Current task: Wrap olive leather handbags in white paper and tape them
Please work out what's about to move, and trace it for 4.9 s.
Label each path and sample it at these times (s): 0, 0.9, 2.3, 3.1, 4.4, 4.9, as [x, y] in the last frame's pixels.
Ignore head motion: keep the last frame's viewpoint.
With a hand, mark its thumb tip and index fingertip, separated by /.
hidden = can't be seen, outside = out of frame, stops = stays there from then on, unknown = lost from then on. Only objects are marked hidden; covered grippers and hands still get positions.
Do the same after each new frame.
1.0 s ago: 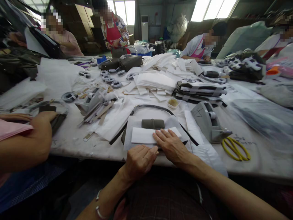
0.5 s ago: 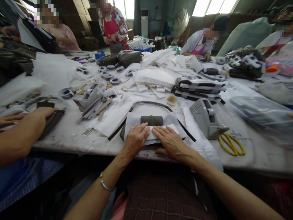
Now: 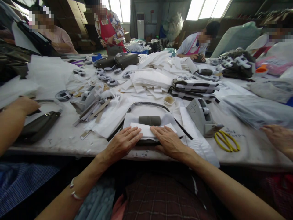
white rolled paper insert: hidden hidden [67, 214] outside [121, 146] [122, 145]
left hand: [135, 140]/[142, 135] [145, 139]/[151, 130] [82, 201]/[87, 200] outside [151, 134]/[153, 124] [148, 140]/[156, 131]
right hand: [156, 145]/[150, 129] [157, 143]/[149, 129] [159, 146]/[152, 131] [156, 141]/[149, 130] [158, 141]/[153, 135] [159, 139]/[151, 131]

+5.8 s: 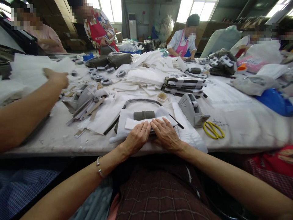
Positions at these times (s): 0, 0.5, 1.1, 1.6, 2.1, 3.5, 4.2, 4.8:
olive leather handbag with white wrapping: [144, 120] [143, 117] [142, 115] [140, 116] [140, 117] [136, 119] stops
white rectangular foam pad: [146, 124] [142, 121] [137, 115] [137, 118] [139, 120] [136, 122] stops
white rolled paper insert: [117, 139] [116, 135] [114, 132] [113, 132] [111, 131] [107, 133] stops
translucent white paper strip: hidden hidden [178, 120] [172, 128] [155, 139] [152, 110] [153, 109] [152, 107]
left hand: [146, 133]/[151, 125] [146, 130]/[149, 120] [135, 125]/[141, 115] [134, 128]/[143, 118] [137, 127]/[144, 122] [136, 130]/[141, 124] stops
right hand: [153, 137]/[150, 124] [152, 124]/[148, 121] [188, 119]/[184, 118] [170, 129]/[170, 130] [165, 139]/[163, 142] [149, 106]/[152, 108] [151, 104]/[153, 107] [150, 104]/[153, 106]

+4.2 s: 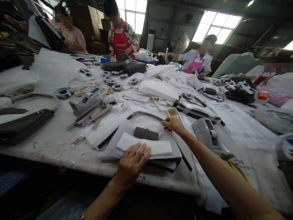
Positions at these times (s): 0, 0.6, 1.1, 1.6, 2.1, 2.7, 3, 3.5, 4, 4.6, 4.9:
translucent white paper strip: [163, 127] [162, 126] [164, 135] [161, 151] [167, 145] [164, 147] [166, 147] [164, 181] [166, 199] [169, 176] [167, 201]
left hand: [144, 156]/[151, 149] [144, 156]/[151, 149] [146, 158]/[153, 150] [152, 163]/[157, 154] [158, 163]/[164, 153] [156, 161]/[165, 153] [158, 164]/[165, 156] [160, 165]/[167, 157] [158, 163]/[168, 157] [160, 166]/[167, 160] [159, 164]/[166, 157]
right hand: [161, 122]/[163, 125] [161, 121]/[163, 124] [164, 137]/[165, 133] [166, 156]/[162, 155] [173, 138]/[168, 141] [163, 133]/[163, 136] [163, 140]/[161, 133] [174, 193]/[165, 185] [173, 194]/[163, 193] [182, 198]/[172, 186] [173, 169]/[166, 166]

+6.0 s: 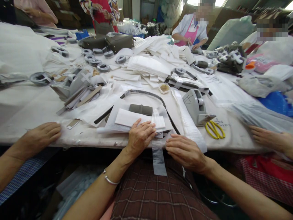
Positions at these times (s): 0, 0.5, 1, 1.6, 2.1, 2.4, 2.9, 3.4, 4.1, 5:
translucent white paper strip: [158, 156] [158, 151] [155, 121] [156, 121] [158, 117] [161, 119] [160, 119] [158, 118] [157, 121] [154, 117]
piece of clear tape: hidden hidden hidden hidden hidden [208, 110] [213, 114] [189, 119] [153, 121] hidden
left hand: [157, 133]/[156, 132] [156, 133]/[156, 132] [155, 128]/[154, 129] [157, 133]/[159, 127] [156, 132]/[160, 128] [156, 131]/[160, 127] [156, 131]/[160, 127] [156, 132]/[160, 128] [156, 133]/[158, 128] [146, 135]/[149, 126]
right hand: [170, 153]/[163, 150] [162, 146]/[156, 147] [156, 122]/[157, 126] [155, 121]/[157, 122] [194, 104]/[194, 105] [212, 106]/[212, 111] [216, 109]/[216, 112] [190, 118]/[190, 121] [153, 122]/[153, 115] [143, 146]/[139, 120]

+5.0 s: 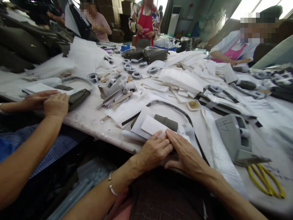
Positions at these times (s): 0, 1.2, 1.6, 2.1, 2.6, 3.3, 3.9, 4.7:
olive leather handbag with white wrapping: [163, 129] [179, 131] [178, 132] [179, 132] [179, 133] [178, 131] [174, 130] [175, 129]
white rectangular foam pad: [163, 132] [179, 135] [178, 136] [180, 137] [180, 137] [179, 134] [174, 132] [174, 126]
translucent white paper strip: [182, 136] [204, 135] [201, 134] [202, 135] [202, 136] [203, 136] [197, 133] [197, 127]
translucent white paper strip: hidden hidden hidden hidden hidden hidden [213, 128] [220, 161]
left hand: [170, 152]/[174, 143] [155, 144]/[161, 143] [154, 144]/[156, 142] [159, 148]/[165, 143] [162, 146]/[166, 141] [159, 142]/[165, 139] [153, 139]/[160, 132] [151, 137]/[155, 129]
right hand: [164, 163]/[166, 134] [169, 149]/[168, 130] [170, 147]/[164, 134] [173, 146]/[165, 136] [167, 149]/[165, 136] [167, 142]/[166, 136] [217, 141]/[210, 134] [213, 140]/[208, 138]

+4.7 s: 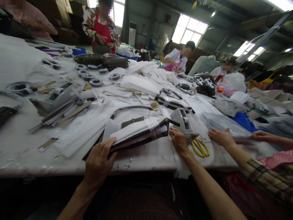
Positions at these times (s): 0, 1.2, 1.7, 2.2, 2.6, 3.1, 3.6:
olive leather handbag with white wrapping: [136, 132] [135, 128] [126, 122] [135, 128] [139, 136] [138, 137] [141, 133]
white rectangular foam pad: [135, 130] [133, 123] [133, 123] [134, 123] [141, 141] [140, 141] [142, 136]
white rolled paper insert: hidden [134, 134] [123, 127] [136, 134] hidden hidden hidden
translucent white paper strip: [153, 125] [150, 121] [139, 112] [153, 121] [159, 136] [159, 138] hidden
translucent white paper strip: [176, 147] [154, 162] [147, 165] [138, 169] [130, 165] [124, 119] [124, 119]
left hand: [113, 148]/[116, 139] [110, 147]/[111, 136] [106, 143]/[100, 133] [114, 147]/[113, 137] [121, 159]/[128, 151] [121, 159]/[128, 150] [128, 152]/[133, 143]
right hand: [170, 132]/[167, 131] [138, 137]/[136, 133] unknown

